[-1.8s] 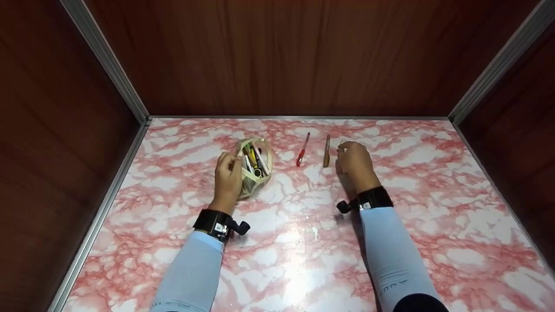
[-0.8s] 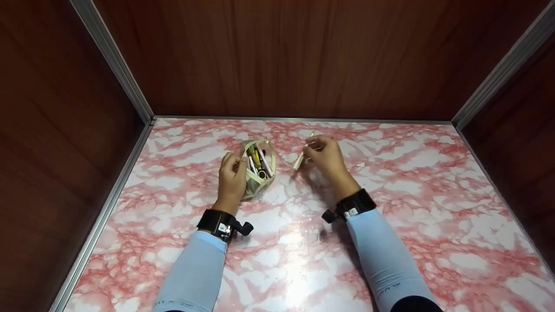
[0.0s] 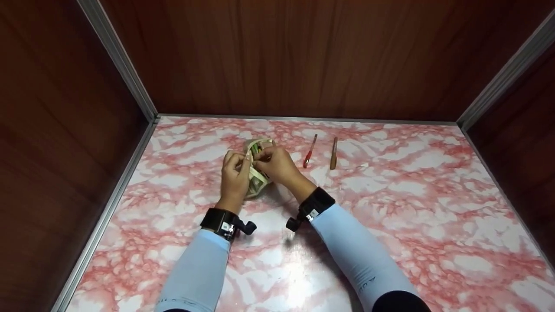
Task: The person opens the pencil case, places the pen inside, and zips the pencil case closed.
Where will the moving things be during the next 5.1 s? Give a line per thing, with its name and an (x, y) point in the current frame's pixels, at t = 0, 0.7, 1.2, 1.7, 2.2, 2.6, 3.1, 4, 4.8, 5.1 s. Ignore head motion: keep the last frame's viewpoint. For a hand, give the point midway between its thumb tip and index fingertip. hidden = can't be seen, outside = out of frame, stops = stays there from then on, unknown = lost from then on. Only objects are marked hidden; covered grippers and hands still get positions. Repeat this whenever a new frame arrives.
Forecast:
brown pen: (334, 153) (334, 153) (335, 152) (338, 151) (342, 150) (334, 148) (291, 163) hidden hidden hidden
right hand: (260, 159) (307, 148) (338, 145) (339, 147) (343, 149) (337, 141) (297, 156) (259, 154) (277, 152) (303, 147)

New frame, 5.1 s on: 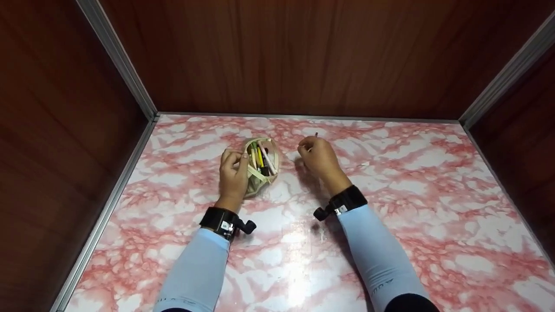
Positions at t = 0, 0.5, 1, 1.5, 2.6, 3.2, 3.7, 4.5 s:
beige mesh pencil case: (261, 166) (261, 166) (261, 166) (261, 166) (259, 169) (260, 168) (266, 167) (284, 153)
red pen: (316, 136) (314, 148) (318, 146) (324, 147) (265, 164) (267, 164) (267, 164) (289, 156)
left hand: (252, 157) (252, 157) (252, 157) (252, 157) (253, 157) (248, 154) (253, 156) (280, 168)
right hand: (303, 145) (312, 149) (317, 152) (327, 148) (267, 150) (283, 155) (290, 159) (307, 141)

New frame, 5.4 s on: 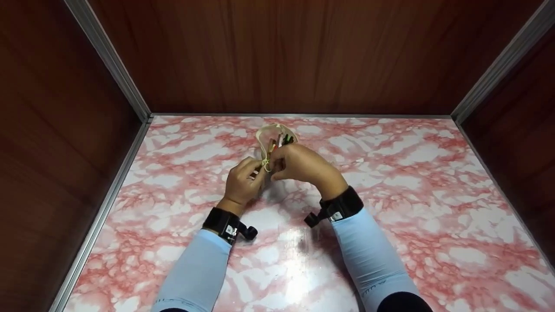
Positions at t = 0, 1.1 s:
right hand: (279, 174) (275, 150)

